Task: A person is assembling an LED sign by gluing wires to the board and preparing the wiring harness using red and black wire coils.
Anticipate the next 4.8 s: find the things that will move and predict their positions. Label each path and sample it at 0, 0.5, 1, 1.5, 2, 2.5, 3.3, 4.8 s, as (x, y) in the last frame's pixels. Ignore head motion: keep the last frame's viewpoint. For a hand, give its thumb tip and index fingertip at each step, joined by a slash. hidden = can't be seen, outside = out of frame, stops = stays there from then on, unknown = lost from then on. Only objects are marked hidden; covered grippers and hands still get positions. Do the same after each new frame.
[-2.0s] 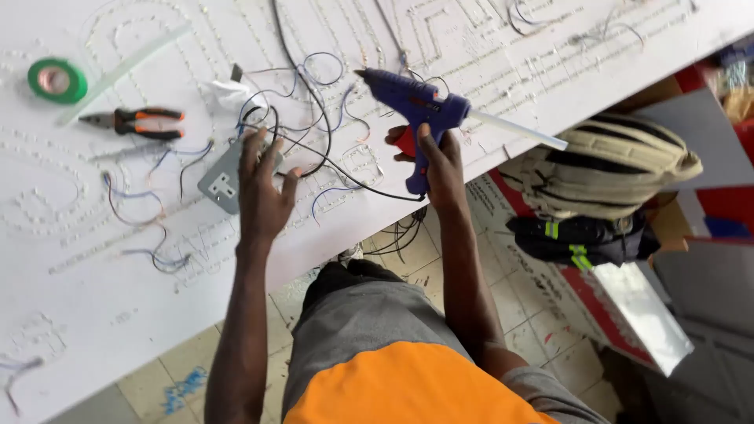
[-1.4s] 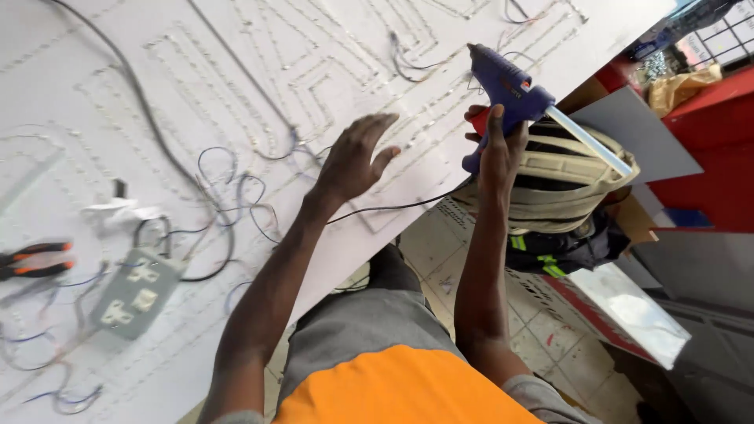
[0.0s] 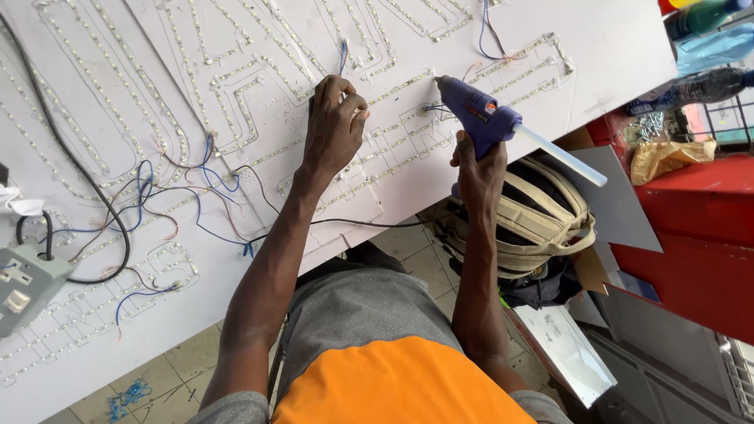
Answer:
blue hot glue gun: (481, 114) (392, 141) (384, 142) (363, 157) (307, 175) (265, 202) (284, 196) (291, 187)
left hand: (362, 114)/(360, 113) (270, 133)/(272, 125) (234, 173)/(245, 153) (262, 221)/(262, 199) (197, 251)/(191, 221) (227, 199)/(230, 185) (230, 193)/(231, 181) (246, 206)/(243, 186)
right hand: (461, 133)/(465, 139) (392, 168)/(389, 156) (373, 167)/(388, 166) (352, 178)/(354, 182) (302, 198)/(311, 193) (258, 224)/(277, 223) (277, 225)/(296, 219) (287, 207)/(296, 212)

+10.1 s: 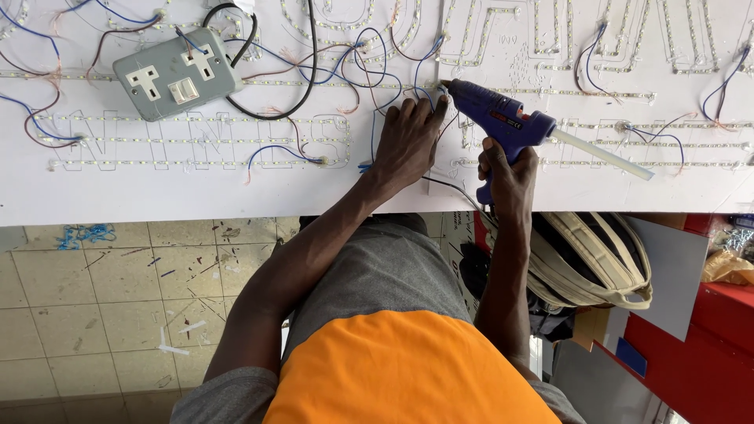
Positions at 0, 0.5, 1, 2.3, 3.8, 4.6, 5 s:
blue hot glue gun: (502, 117) (498, 116) (501, 121) (521, 101) (564, 121) (426, 126) (336, 143)
gray double power socket box: (176, 74) (176, 74) (176, 74) (176, 74) (176, 74) (169, 78) (192, 59)
left hand: (432, 134)/(446, 101) (432, 134)/(446, 100) (431, 136)/(445, 102) (433, 135)/(444, 101) (439, 155)/(465, 124) (230, 104)/(219, 70) (194, 99)/(125, 19)
right hand: (485, 135)/(487, 149) (481, 134)/(484, 149) (484, 138)/(486, 153) (503, 121)/(507, 147) (550, 146)/(549, 137) (420, 158)/(414, 132) (323, 174)/(327, 151)

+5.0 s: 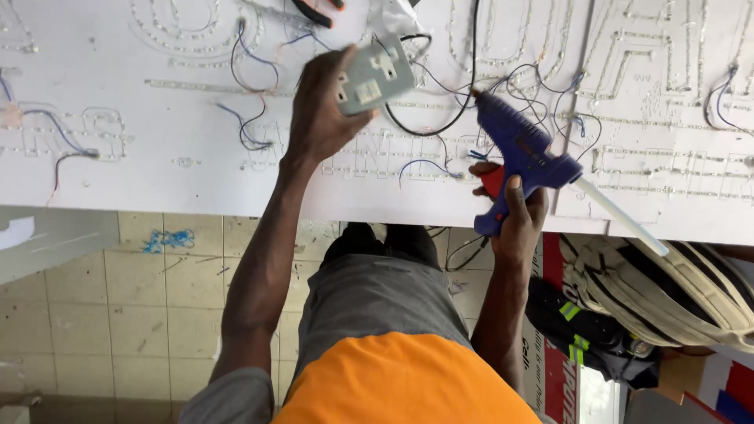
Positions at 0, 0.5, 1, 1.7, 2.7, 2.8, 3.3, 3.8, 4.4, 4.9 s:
blue hot glue gun: (524, 148) (481, 149) (473, 129) (467, 143) (352, 124) (348, 142) (195, 126) (188, 99) (195, 100) (283, 154)
gray double power socket box: (371, 78) (280, 34) (401, 25) (449, 30) (433, 37) stops
left hand: (373, 110)/(349, 43) (322, 30)/outside (413, 56)/outside (429, 37)/(414, 7) (163, 91)/(171, 82) (144, 92)/(152, 83) (95, 100)/(78, 77) (90, 112)/(77, 93) (98, 103)/(89, 86) (158, 103)/(158, 92)
right hand: (514, 174)/(503, 157) (476, 177)/(464, 169) (462, 156)/(459, 164) (458, 175)/(456, 165) (335, 148)/(346, 159) (329, 165)/(339, 175) (181, 155)/(206, 167) (176, 128)/(206, 125) (183, 132)/(217, 135) (263, 177)/(282, 168)

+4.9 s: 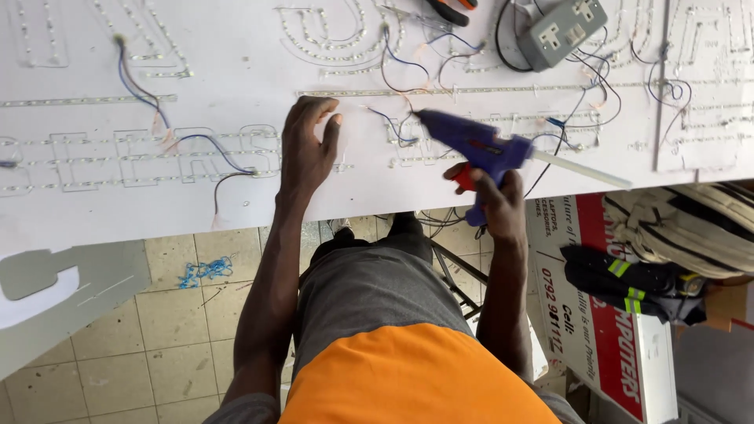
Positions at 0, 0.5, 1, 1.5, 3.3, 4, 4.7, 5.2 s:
blue hot glue gun: (478, 144) (527, 151) (452, 120) (434, 100) hidden outside outside outside
gray double power socket box: (563, 31) (563, 31) (563, 31) (563, 31) hidden outside outside outside
left hand: (337, 115)/(338, 104) (390, 116)/(390, 102) (335, 121)/(334, 110) (408, 195)/(419, 146) outside (247, 17)/outside outside outside
right hand: (467, 166)/(464, 159) (519, 170)/(512, 163) (439, 152)/(440, 137) (427, 138)/(426, 116) unknown

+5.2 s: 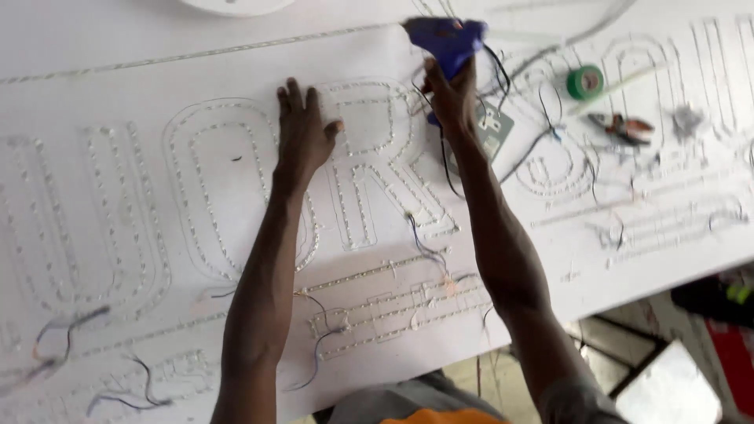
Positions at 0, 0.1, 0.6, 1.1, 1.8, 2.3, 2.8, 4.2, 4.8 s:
blue hot glue gun: (450, 41) (442, 33) (440, 36) (420, 73) (233, 51) (227, 50) (279, 130) outside outside
left hand: (339, 120)/(309, 84) (340, 123)/(311, 87) (347, 123)/(318, 87) (331, 128)/(319, 104) (227, 138)/(183, 103) (228, 138)/(185, 103) (187, 157)/(164, 135) outside (28, 199)/outside
right hand: (426, 57)/(440, 47) (421, 55)/(435, 45) (421, 59)/(432, 55) (398, 98)/(409, 89) (221, 70)/(241, 74) (226, 84)/(235, 81) (278, 166)/(286, 152) outside outside

